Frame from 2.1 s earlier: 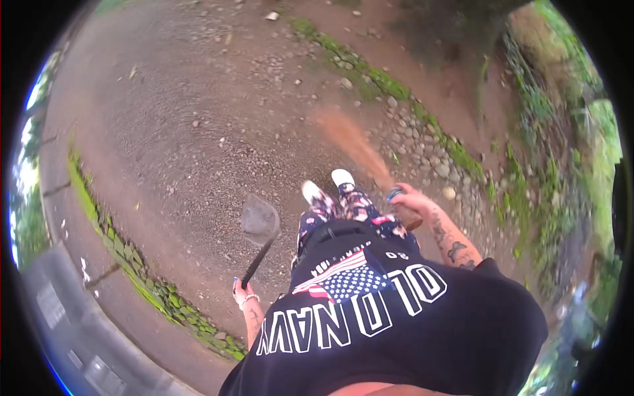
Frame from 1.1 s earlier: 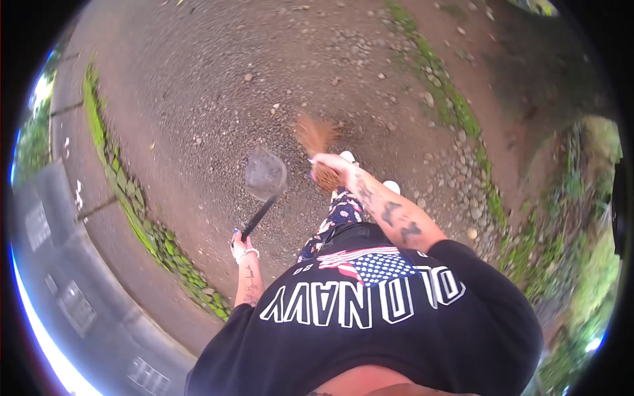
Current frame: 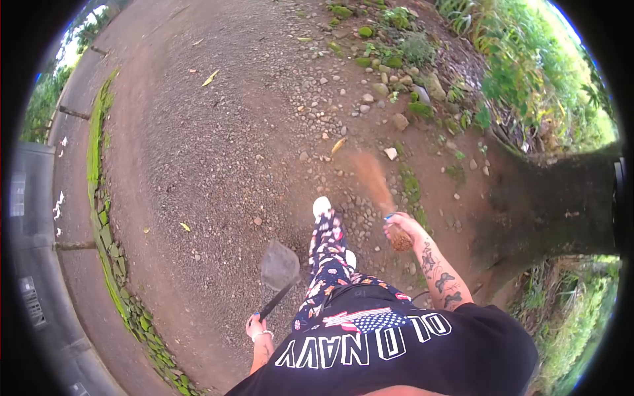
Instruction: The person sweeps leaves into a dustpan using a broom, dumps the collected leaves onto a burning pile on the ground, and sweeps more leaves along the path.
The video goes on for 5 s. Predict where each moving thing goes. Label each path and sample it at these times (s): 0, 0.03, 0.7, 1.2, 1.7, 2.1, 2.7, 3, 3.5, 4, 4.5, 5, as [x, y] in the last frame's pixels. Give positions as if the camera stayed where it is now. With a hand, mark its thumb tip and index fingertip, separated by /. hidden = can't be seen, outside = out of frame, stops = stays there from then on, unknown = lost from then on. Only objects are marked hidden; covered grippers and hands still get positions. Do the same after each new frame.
brown stick broom: [380, 194] [389, 191] [322, 74] [304, 30] [279, 12] outside outside outside outside outside outside outside
gray long-handled dustpan: [279, 268] [279, 261] [261, 165] [272, 105] [265, 48] [256, 42] [263, 28] [266, 23] [264, 32] [261, 44] [253, 51] [240, 50]
left hand: [257, 316]/[252, 315] [257, 310]/[252, 309] [243, 208]/[238, 209] [243, 127]/[239, 133] [239, 59]/[237, 61] [243, 52]/[241, 55] [252, 32]/[242, 31] [264, 26]/[256, 25] [252, 36]/[248, 40] [255, 44]/[251, 51] [246, 53]/[241, 62] [245, 48]/[245, 55]
right hand: [389, 220]/[387, 218] [389, 211]/[386, 211] [332, 81]/[337, 84] [329, 28]/[330, 35] [296, 13]/[295, 15] outside/[343, 4] outside outside outside outside outside outside

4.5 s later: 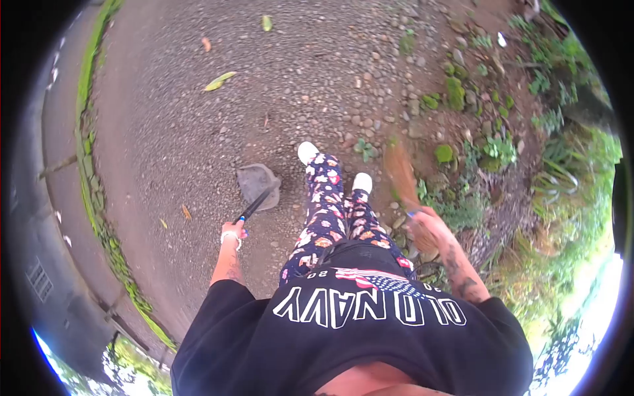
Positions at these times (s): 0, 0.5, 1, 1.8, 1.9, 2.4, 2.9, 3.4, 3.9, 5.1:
brown stick broom: [406, 190] [360, 90] [230, 135] [181, 87] [159, 91] [207, 0] outside outside outside outside
gray long-handled dustpan: [259, 189] [239, 187] [216, 199] [212, 170] [213, 149] [209, 38] outside outside outside outside
long yellow-green leaf: [219, 81] [219, 81] [219, 81] [219, 81] [196, 93] [155, 160] stops
left hand: [242, 220]/[233, 223] [241, 218]/[239, 226] [235, 229]/[233, 234] [224, 209]/[222, 211] [223, 191]/[221, 193] [216, 64]/[210, 72] outside outside outside outside
right hand: [412, 218]/[411, 210] [361, 112]/[370, 108] [268, 157]/[281, 138] [170, 109]/[177, 110] [163, 100]/[168, 101] [206, 7]/[213, 10] outside unknown

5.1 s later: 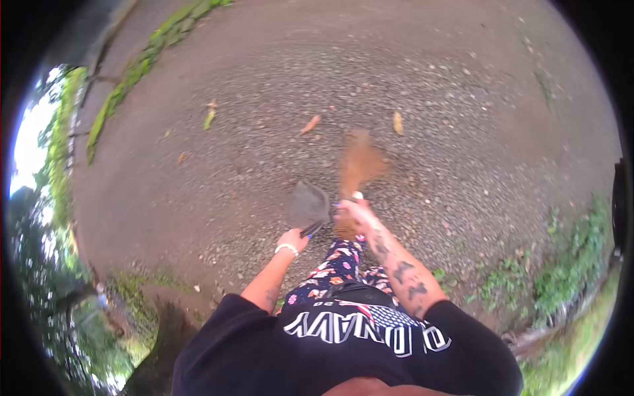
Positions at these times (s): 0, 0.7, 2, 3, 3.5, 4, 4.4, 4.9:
brown stick broom: [354, 182] [333, 135] [415, 87] outside outside outside outside outside
gray long-handled dustpan: [308, 207] [307, 197] [340, 188] [261, 65] [269, 12] outside outside outside
left hand: [308, 238]/[304, 235] [301, 244]/[294, 245] [346, 226]/[338, 230] [261, 82]/[262, 85] [261, 18]/[261, 21] outside outside outside
right hand: [340, 206]/[342, 203] [327, 161]/[335, 157] [402, 92]/[402, 102] outside outside outside outside outside

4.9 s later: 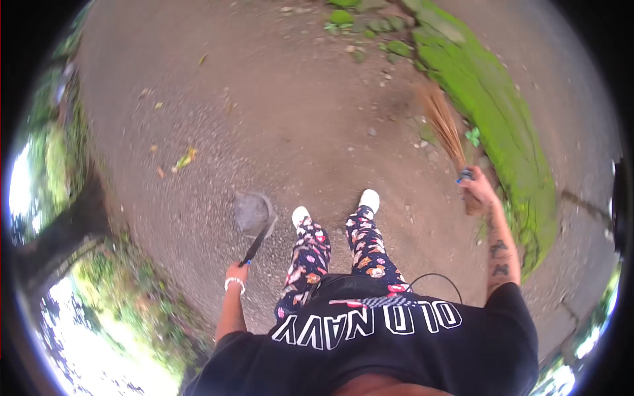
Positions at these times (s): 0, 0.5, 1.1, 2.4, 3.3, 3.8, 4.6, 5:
brown stick broom: [452, 147] [272, 163] [152, 160] [118, 141] [117, 186] [119, 231] [119, 234] [110, 237]
gray long-handled dustpan: [255, 216] [219, 237] [195, 233] [159, 202] [165, 225] [161, 230] [159, 230] [156, 235]
left hand: [247, 266]/[242, 266] [220, 264]/[221, 267] [206, 267]/[210, 271] [165, 232]/[172, 236] [167, 245]/[174, 247] [162, 234]/[167, 236] [155, 226]/[163, 225] [152, 232]/[160, 233]
right hand: [462, 183]/[465, 169] [284, 183]/[294, 178] [153, 158]/[159, 163] [114, 133]/[125, 127] [113, 176]/[116, 176] [115, 223]/[119, 222] [114, 230]/[118, 228] [107, 233]/[111, 232]

